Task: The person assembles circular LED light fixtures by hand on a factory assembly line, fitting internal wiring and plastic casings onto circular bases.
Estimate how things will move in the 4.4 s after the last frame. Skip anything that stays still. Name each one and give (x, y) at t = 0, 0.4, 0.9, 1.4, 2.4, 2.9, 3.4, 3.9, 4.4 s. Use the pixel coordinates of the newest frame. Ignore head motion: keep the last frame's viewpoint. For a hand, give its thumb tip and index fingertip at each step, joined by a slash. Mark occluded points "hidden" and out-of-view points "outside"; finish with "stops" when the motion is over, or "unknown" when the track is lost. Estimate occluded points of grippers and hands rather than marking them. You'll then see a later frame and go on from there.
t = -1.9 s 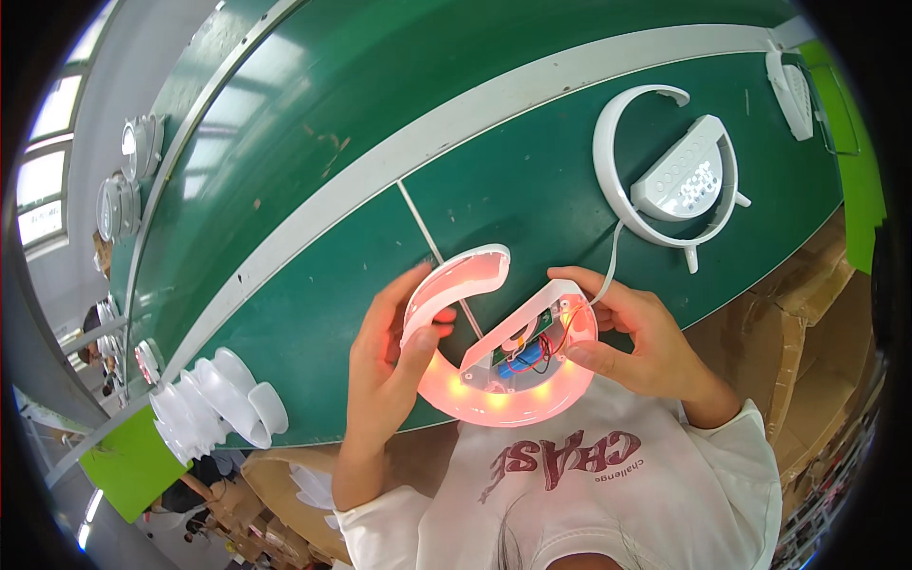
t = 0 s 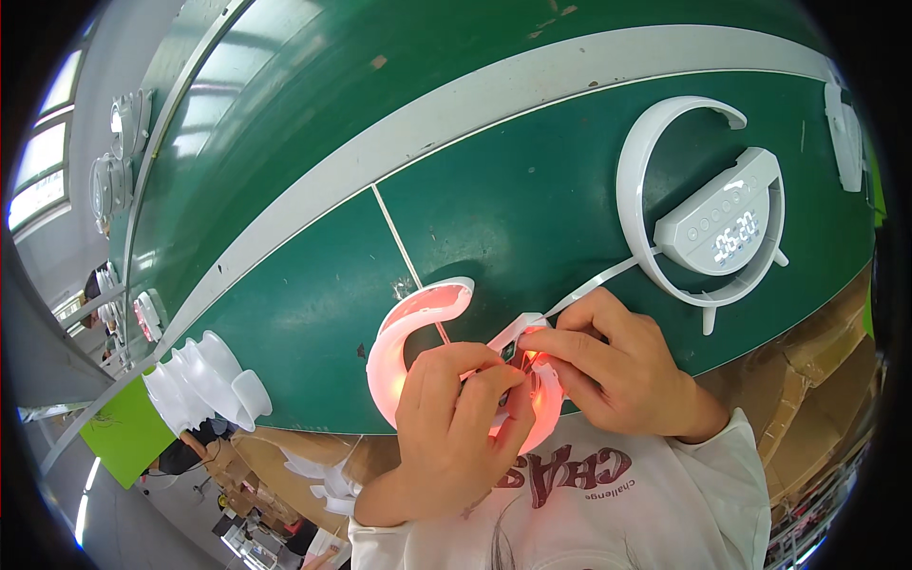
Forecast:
left hand: (518, 388)/(511, 375) (522, 379)/(509, 367) (515, 357)/(513, 346) (516, 397)/(520, 376) (496, 416)/(476, 404) (484, 408)/(490, 388) (500, 402)/(496, 371) (491, 413)/(449, 395) (485, 374)/(476, 358)

